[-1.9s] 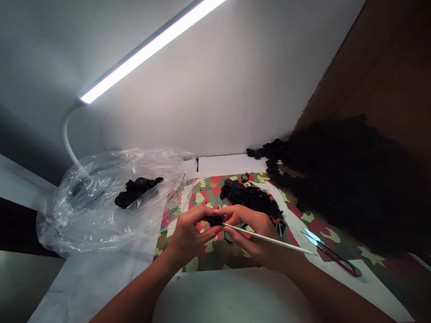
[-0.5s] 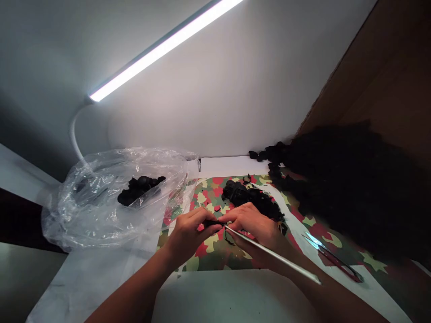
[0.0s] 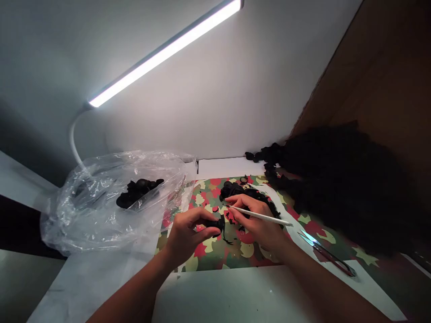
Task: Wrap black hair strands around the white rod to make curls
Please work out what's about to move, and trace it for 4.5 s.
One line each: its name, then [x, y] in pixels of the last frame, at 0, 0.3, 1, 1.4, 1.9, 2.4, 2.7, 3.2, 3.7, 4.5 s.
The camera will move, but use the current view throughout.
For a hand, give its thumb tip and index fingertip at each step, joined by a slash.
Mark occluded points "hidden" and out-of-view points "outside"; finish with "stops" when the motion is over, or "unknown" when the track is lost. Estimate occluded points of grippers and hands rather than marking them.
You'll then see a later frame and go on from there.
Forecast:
white rod tool: [260, 216] [259, 231] [257, 254] [253, 246] [252, 256] [277, 234] [264, 247] [259, 253] [250, 262] [265, 220]
small black hair curl: [215, 223] [214, 222] [215, 220] [217, 221] [207, 209] [214, 215] [216, 217] [216, 220] [216, 223] [214, 218]
left hand: [221, 231]/[215, 225] [218, 229]/[212, 222] [219, 229]/[216, 216] [221, 230]/[218, 220] [211, 216]/[209, 211] [213, 216]/[212, 211] [212, 214]/[213, 214] [216, 218]/[209, 221] [218, 219]/[212, 222] [208, 210]/[214, 209]
right hand: [232, 206]/[236, 216] [231, 206]/[228, 217] [223, 220]/[224, 230] [221, 223]/[228, 226] [220, 227]/[229, 234] [237, 208]/[220, 209] [227, 220]/[228, 223] [224, 225]/[221, 229] [222, 225]/[218, 231] [233, 205]/[237, 213]

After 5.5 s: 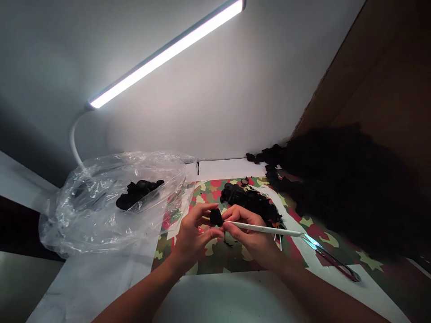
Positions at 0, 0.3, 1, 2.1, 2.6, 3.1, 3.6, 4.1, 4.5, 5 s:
white rod tool: [263, 229] [266, 225] [249, 216] [269, 236] [266, 236] [252, 237] [263, 235] [251, 248] [260, 235] [261, 233]
small black hair curl: [216, 217] [215, 219] [216, 227] [213, 226] [213, 229] [215, 233] [213, 229] stops
left hand: [225, 230]/[217, 208] [220, 229]/[215, 214] [223, 235]/[220, 227] [217, 226]/[212, 227] [217, 228]/[213, 228] [219, 231]/[213, 232] [219, 230]/[214, 232] [217, 226]/[213, 229] [219, 224]/[214, 227] [219, 228]/[214, 230]
right hand: [225, 221]/[231, 233] [226, 221]/[231, 231] [221, 218]/[229, 229] [230, 227]/[239, 236] [228, 229]/[237, 239] [228, 219]/[224, 222] [227, 230]/[233, 239] [221, 227]/[221, 236] [225, 224]/[228, 234] [226, 225]/[230, 234]

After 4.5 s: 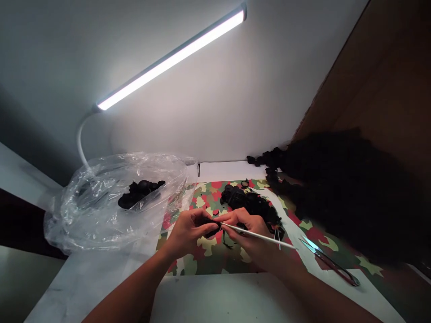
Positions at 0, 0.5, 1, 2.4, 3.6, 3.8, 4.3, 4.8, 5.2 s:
white rod tool: [259, 236] [260, 234] [259, 238] [256, 250] [245, 264] [257, 230] [261, 244] [259, 246] [257, 248]
left hand: [218, 225]/[213, 227] [219, 229]/[213, 230] [219, 230]/[213, 230] [221, 235]/[211, 236] [216, 235]/[207, 236] [221, 235]/[210, 235] [222, 236]/[208, 235] [219, 235]/[207, 235] [217, 237]/[208, 236]
right hand: [224, 224]/[227, 235] [225, 225]/[229, 234] [224, 229]/[224, 236] [221, 235]/[221, 242] [222, 226]/[217, 232] [231, 212]/[230, 219] [224, 234]/[226, 240] [223, 236]/[223, 241] [221, 235]/[223, 243]

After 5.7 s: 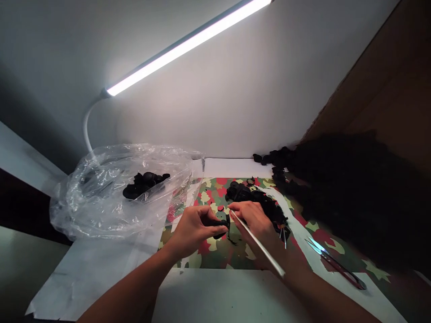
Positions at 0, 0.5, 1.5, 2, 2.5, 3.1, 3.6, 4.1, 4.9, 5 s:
white rod tool: [256, 240] [266, 220] [259, 210] [260, 207] [276, 229] [274, 243] [267, 279] [274, 229] [289, 233] [287, 233]
small black hair curl: [218, 226] [221, 220] [225, 220] [224, 222] [219, 219] [215, 220] [212, 220] [219, 221] stops
left hand: [227, 229]/[213, 228] [231, 232]/[221, 220] [236, 232]/[227, 217] [230, 225]/[228, 224] [226, 223]/[225, 224] [222, 222]/[223, 223] [220, 221]/[219, 224] [226, 224]/[222, 226] [227, 227]/[226, 227] [226, 227]/[225, 227]
right hand: [234, 216]/[229, 219] [238, 210]/[233, 217] [234, 211]/[242, 231] [243, 204]/[244, 226] [239, 223]/[241, 226] [239, 230]/[234, 232] [232, 230]/[228, 238] [242, 212]/[242, 219] [264, 211]/[237, 224] [251, 218]/[236, 223]

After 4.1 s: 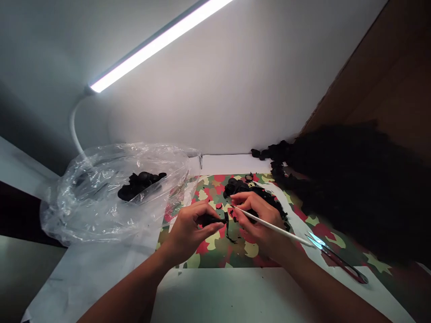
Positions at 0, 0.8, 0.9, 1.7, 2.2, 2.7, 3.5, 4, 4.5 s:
white rod tool: [272, 226] [287, 231] [285, 231] [269, 259] [253, 277] [270, 241] [263, 250] [265, 232] [275, 236]
left hand: [222, 224]/[218, 225] [223, 226]/[223, 227] [223, 226]/[222, 226] [214, 225]/[218, 228] [218, 224]/[218, 224] [225, 228]/[222, 226] [218, 228]/[215, 215] [226, 232]/[214, 221] [225, 227]/[211, 191]
right hand: [238, 210]/[239, 217] [260, 209]/[234, 223] [247, 217]/[233, 223] [229, 235]/[223, 239] [227, 232]/[222, 238] [230, 223]/[232, 231] [225, 229]/[224, 235] [232, 213]/[231, 221] [238, 213]/[239, 217]

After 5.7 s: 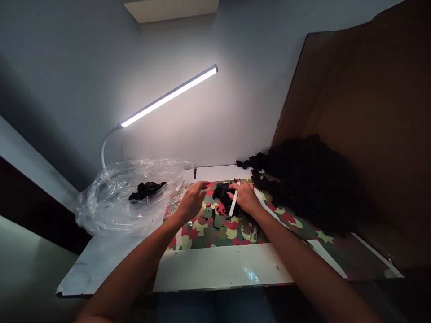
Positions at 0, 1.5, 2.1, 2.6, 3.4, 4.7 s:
white rod tool: [234, 203] [240, 196] [250, 188] [248, 192] [239, 196] [241, 199]
small black hair curl: hidden [221, 191] [223, 193] [220, 182] [221, 185] [216, 187]
left hand: [205, 191]/[208, 185] [215, 194]/[218, 193] [222, 192]/[222, 194] [221, 184]/[219, 182] [222, 186]/[217, 185] [220, 189]/[213, 186]
right hand: [228, 192]/[228, 191] [223, 194]/[226, 197] [230, 182]/[235, 188] [231, 182]/[234, 188] [229, 186]/[226, 189] [224, 188]/[225, 195]

